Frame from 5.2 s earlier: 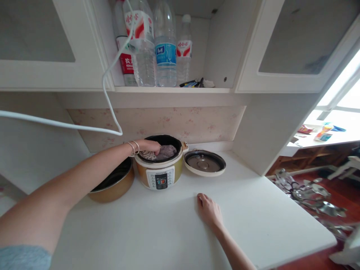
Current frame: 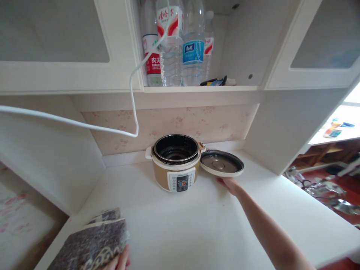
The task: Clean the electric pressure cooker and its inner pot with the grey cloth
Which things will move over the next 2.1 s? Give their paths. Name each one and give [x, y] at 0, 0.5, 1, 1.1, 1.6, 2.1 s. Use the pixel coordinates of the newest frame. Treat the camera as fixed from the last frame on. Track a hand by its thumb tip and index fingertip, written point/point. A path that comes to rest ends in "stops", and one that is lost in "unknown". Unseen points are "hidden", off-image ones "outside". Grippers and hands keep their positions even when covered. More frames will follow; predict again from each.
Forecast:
grey patterned cloth: hidden hidden [85, 258] [83, 261] [82, 264] [80, 264]
round white and brown cooker lid: [222, 164] [221, 164] [230, 172] [232, 174] [227, 172] [233, 166]
right hand: [217, 175]/[219, 171] [217, 171]/[219, 163] unknown

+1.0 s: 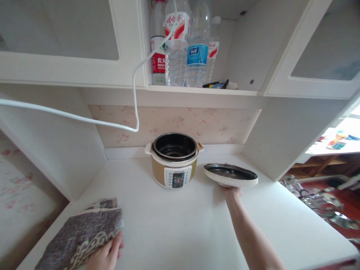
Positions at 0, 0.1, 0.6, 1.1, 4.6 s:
grey patterned cloth: [83, 236] [82, 239] [80, 241] [79, 241] [72, 233]
round white and brown cooker lid: [226, 173] [228, 176] [222, 173] [229, 168] [174, 149]
left hand: [123, 235]/[121, 249] [123, 236]/[122, 249] [122, 237]/[122, 250] [121, 237]/[120, 251] [135, 190]/[139, 195]

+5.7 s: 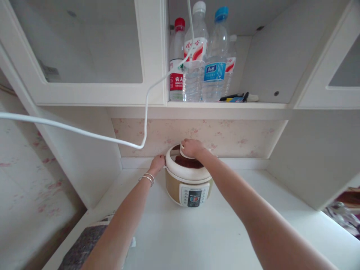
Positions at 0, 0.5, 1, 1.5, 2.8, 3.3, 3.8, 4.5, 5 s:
grey patterned cloth: [89, 243] [89, 243] [110, 226] [121, 210] [212, 153] [203, 141] [182, 152] [225, 192] [218, 185]
round white and brown cooker lid: [188, 162] [190, 162] [196, 158] stops
gold and white pressure cooker body: [188, 185] [196, 189] stops
left hand: [164, 154]/[166, 160] [130, 216]/[134, 209] [108, 241]/[115, 222] [123, 191]/[122, 188] [230, 164]/[224, 160] [203, 137]/[200, 136] [167, 149]/[169, 149] [215, 168]/[218, 166] [204, 165]/[209, 162]
right hand: [182, 147]/[183, 146] [180, 148]/[183, 140] [218, 159]/[213, 159] [233, 221]/[228, 221] [229, 221]/[224, 221] [234, 217]/[228, 219] [229, 217]/[224, 218] [227, 219]/[223, 220] [228, 220]/[224, 221]

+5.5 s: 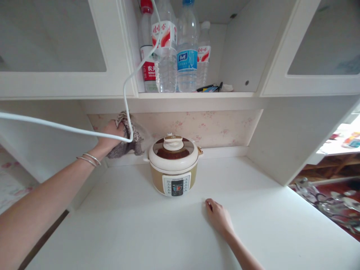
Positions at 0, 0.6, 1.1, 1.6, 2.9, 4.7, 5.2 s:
grey patterned cloth: [125, 138] [183, 148] [194, 147] [179, 151] [194, 194] [268, 218] [261, 217]
round white and brown cooker lid: [173, 151] [173, 151] [173, 151] [173, 151] [173, 151] [210, 147] [223, 147]
gold and white pressure cooker body: [174, 177] [174, 177] [174, 177] [174, 177] [174, 177] [210, 169] [222, 169]
left hand: [126, 124]/[122, 127] [203, 161]/[203, 157] [203, 143]/[201, 141] [188, 169]/[203, 165] [208, 200]/[211, 189] [195, 171]/[187, 164] [208, 180]/[205, 173]
right hand: [208, 202]/[205, 205] [208, 203]/[205, 205] [209, 200]/[206, 203] [209, 203]/[206, 206] [216, 200]/[210, 198] [262, 246]/[263, 243] [263, 215]/[257, 203]

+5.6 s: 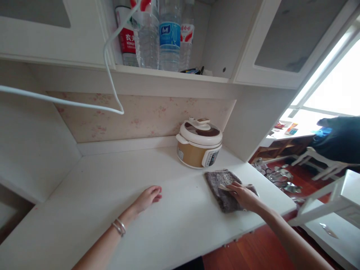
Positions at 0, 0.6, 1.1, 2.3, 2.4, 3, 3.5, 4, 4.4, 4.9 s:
left hand: [161, 190]/[163, 191] [150, 193]/[153, 194] [151, 196]/[155, 198] [150, 194]/[153, 199] [150, 194]/[153, 198] [149, 194]/[153, 198] [149, 195]/[153, 198] [150, 195]/[154, 196] [150, 195]/[154, 197] [149, 192]/[153, 196]

